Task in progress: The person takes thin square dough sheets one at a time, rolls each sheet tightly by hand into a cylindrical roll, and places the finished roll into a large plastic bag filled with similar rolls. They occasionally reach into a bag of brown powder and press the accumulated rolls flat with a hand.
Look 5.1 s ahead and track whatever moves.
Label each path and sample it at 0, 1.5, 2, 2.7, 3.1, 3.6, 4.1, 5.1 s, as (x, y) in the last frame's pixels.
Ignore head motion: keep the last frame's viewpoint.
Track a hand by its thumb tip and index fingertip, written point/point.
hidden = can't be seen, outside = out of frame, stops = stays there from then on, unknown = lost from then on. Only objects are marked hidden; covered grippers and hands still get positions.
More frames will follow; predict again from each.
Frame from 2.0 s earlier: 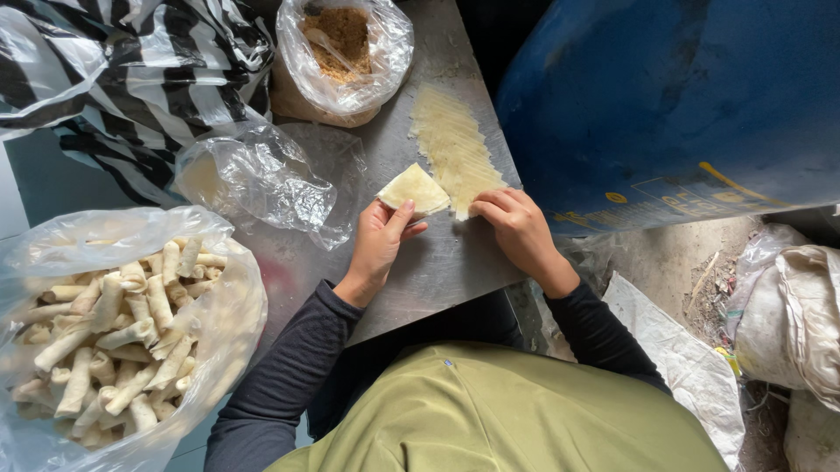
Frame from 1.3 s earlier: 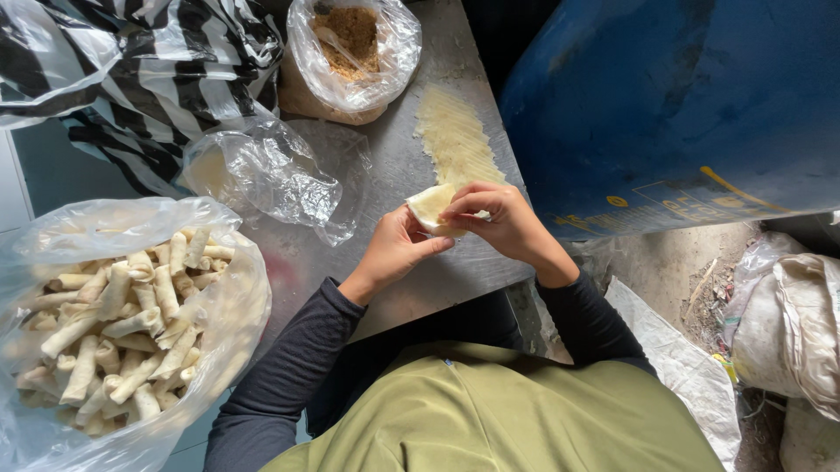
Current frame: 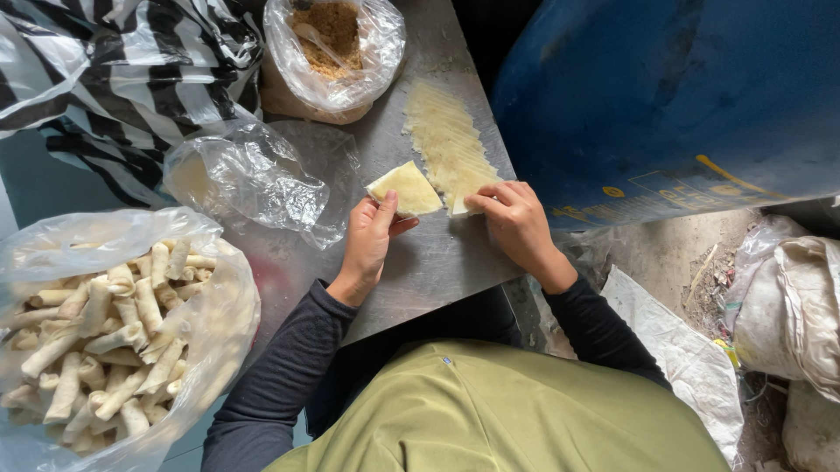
stack of thin dough sheets: (406, 190) (410, 214) (415, 215) (434, 225) (433, 235) (417, 221) (430, 220) (427, 235)
thin square dough sheet: hidden (489, 158) (469, 203) hidden hidden hidden hidden hidden
thin square dough sheet: hidden hidden hidden hidden (448, 244) (467, 204) (474, 205) hidden
left hand: (390, 192)/(407, 191) (403, 223)/(416, 214) (408, 228)/(420, 215) (450, 244)/(448, 225) (440, 245)/(437, 236) (401, 224)/(421, 225) (410, 224)/(435, 222) (430, 233)/(431, 225)
right hand: (485, 205)/(470, 200) (500, 175)/(490, 172) (483, 220)/(470, 212) (459, 238)/(451, 236) (449, 250)/(448, 242) (482, 213)/(468, 203) (474, 229)/(469, 210) (506, 178)/(505, 170)

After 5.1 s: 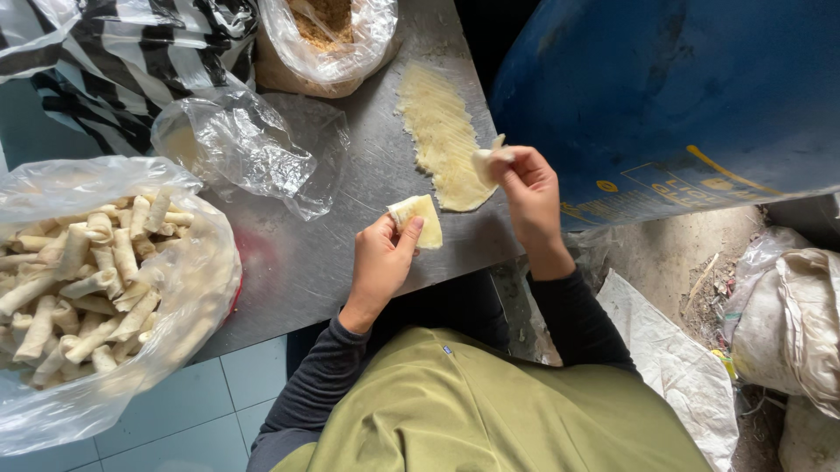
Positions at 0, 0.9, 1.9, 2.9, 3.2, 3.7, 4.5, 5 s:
stack of thin dough sheets: (417, 220) (418, 222) (419, 222) (435, 214) (429, 210) (430, 212) (440, 235) (408, 216)
thin square dough sheet: (490, 163) (462, 195) (466, 195) (472, 196) hidden hidden hidden hidden
thin square dough sheet: hidden hidden hidden hidden hidden hidden (455, 243) (466, 201)
left hand: (421, 217)/(422, 211) (423, 221)/(419, 214) (425, 224)/(421, 218) (411, 214)/(438, 209) (421, 213)/(450, 215) (426, 215)/(446, 216) (434, 239)/(436, 235) (402, 223)/(413, 218)
right hand: (499, 167)/(498, 159) (479, 205)/(460, 187) (497, 192)/(501, 192) (467, 231)/(469, 214) (444, 232)/(445, 220) (445, 230)/(444, 220) (464, 227)/(457, 220) (486, 218)/(469, 202)

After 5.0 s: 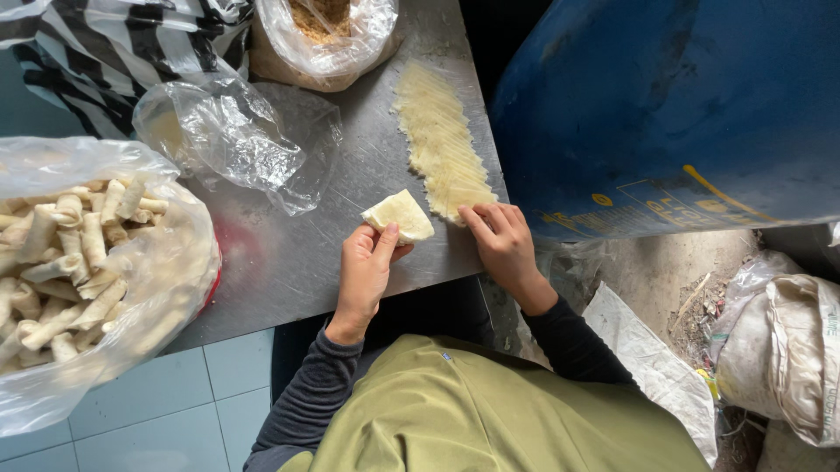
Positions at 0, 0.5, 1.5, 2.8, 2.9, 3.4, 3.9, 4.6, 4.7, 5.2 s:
stack of thin dough sheets: (399, 216) (404, 216) (417, 216) (405, 212) (404, 212) (428, 217) (434, 225) (418, 215) (405, 206) (409, 208)
thin square dough sheet: (459, 206) (486, 193) (462, 203) hidden hidden hidden hidden hidden hidden hidden
thin square dough sheet: hidden hidden hidden hidden hidden hidden hidden (502, 181) (478, 204) (460, 224)
left hand: (393, 224)/(405, 219) (399, 223)/(411, 220) (412, 224)/(423, 216) (392, 216)/(413, 216) (391, 216)/(414, 216) (417, 228)/(437, 221) (439, 252)/(453, 230) (406, 217)/(421, 211) (393, 213)/(411, 205) (398, 215)/(416, 208)
right hand: (478, 224)/(462, 207) (501, 188)/(496, 181) (469, 227)/(455, 211) (476, 217)/(464, 207) (475, 227)/(461, 215) (462, 252)/(462, 220) (450, 243)/(447, 231) (507, 189)/(502, 176) (492, 204)/(484, 194) (471, 245)/(458, 227)

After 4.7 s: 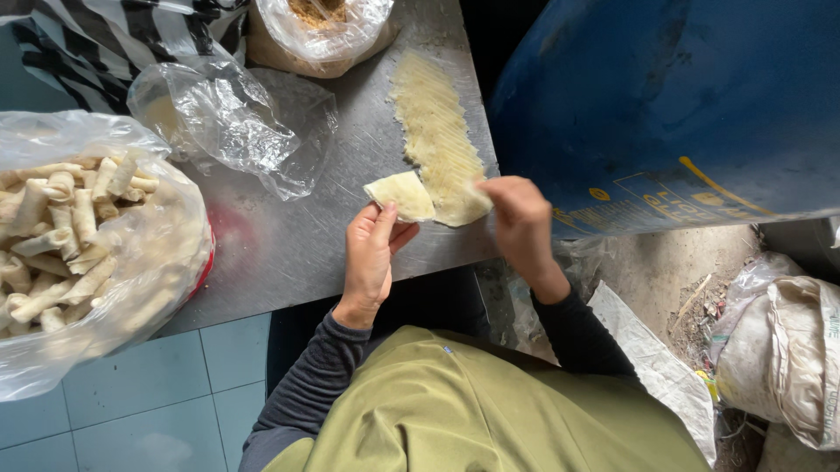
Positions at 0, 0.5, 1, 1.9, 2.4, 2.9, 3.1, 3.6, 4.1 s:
stack of thin dough sheets: (402, 197) (406, 199) (444, 209) (437, 220) (395, 197) (406, 203) (407, 203) (433, 216) (436, 226)
thin square dough sheet: (475, 197) (457, 216) hidden hidden hidden hidden hidden hidden hidden
left hand: (390, 204)/(408, 197) (394, 206)/(412, 199) (428, 222)/(452, 219) (438, 233)/(432, 228) (391, 209)/(402, 201) (403, 215)/(414, 209) (405, 215)/(417, 210) (434, 234)/(438, 223) (433, 225)/(434, 216)
right hand: (489, 197)/(481, 186) (467, 237)/(454, 219) (451, 230)/(472, 214) (455, 228)/(453, 214) (467, 228)/(455, 216) (465, 239)/(451, 222) (462, 238)/(449, 220) (437, 250)/(444, 222) (456, 225)/(451, 220)

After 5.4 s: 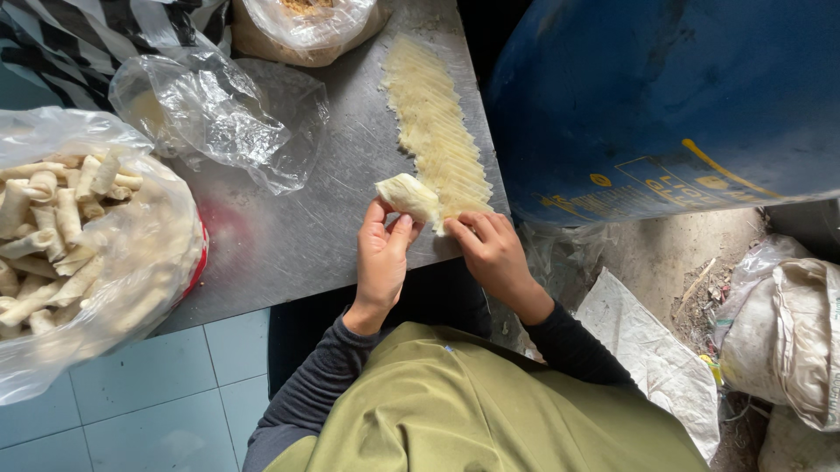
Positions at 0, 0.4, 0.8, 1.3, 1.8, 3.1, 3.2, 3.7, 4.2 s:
stack of thin dough sheets: (408, 197) (447, 213) (440, 214) (395, 201) (396, 203) (400, 119) (390, 121) (383, 108) (383, 108)
crumpled clear plastic bag: (218, 117) (218, 117) (218, 117) (218, 117) (218, 117) (214, 75) (201, 82) (200, 122) (200, 122)
thin square dough sheet: hidden hidden (451, 227) (459, 209) (453, 223) stops
left hand: (408, 214)/(409, 190) (442, 235)/(448, 212) (438, 225)/(440, 211) (366, 202)/(376, 192) (383, 206)/(383, 197) (297, 103)/(292, 102) (271, 128)/(267, 125) (365, 149)/(332, 107) (354, 104)/(361, 103)
right hand: (457, 238)/(449, 221) (447, 234)/(453, 206) (454, 230)/(450, 212) (480, 215)/(474, 209) (466, 242)/(457, 232) (420, 104)/(410, 107) (413, 105)/(403, 108) (406, 94)/(397, 97) (401, 93)/(391, 97)

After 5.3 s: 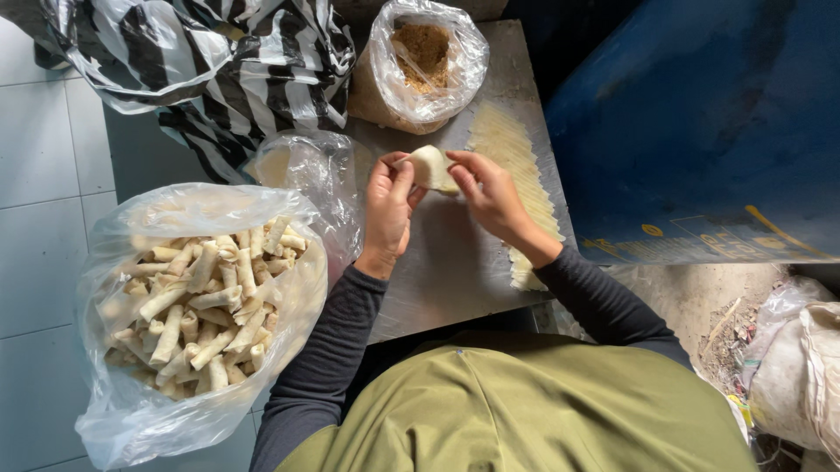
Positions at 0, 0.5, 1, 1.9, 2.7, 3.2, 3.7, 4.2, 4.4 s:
stack of thin dough sheets: (428, 168) (440, 173) (442, 183) (425, 186) (434, 166) (441, 166) (418, 154) (402, 151) (405, 152)
thin square dough sheet: hidden hidden hidden hidden hidden hidden (470, 137) (444, 171) (446, 172)
left hand: (405, 163)/(408, 156) (431, 171)/(424, 167) (425, 178)/(422, 168) (422, 188)/(416, 170) (434, 165)/(426, 153) (439, 167)/(436, 152) (395, 158)/(391, 139) (383, 156)/(375, 139) (387, 157)/(379, 140)
right hand: (451, 177)/(446, 162) (456, 167)/(455, 156) (439, 192)/(440, 177) (441, 191)/(443, 181) (444, 173)/(444, 170) (450, 176)/(449, 165) (496, 125)/(489, 126) (450, 186)/(443, 179) (451, 189)/(442, 183)

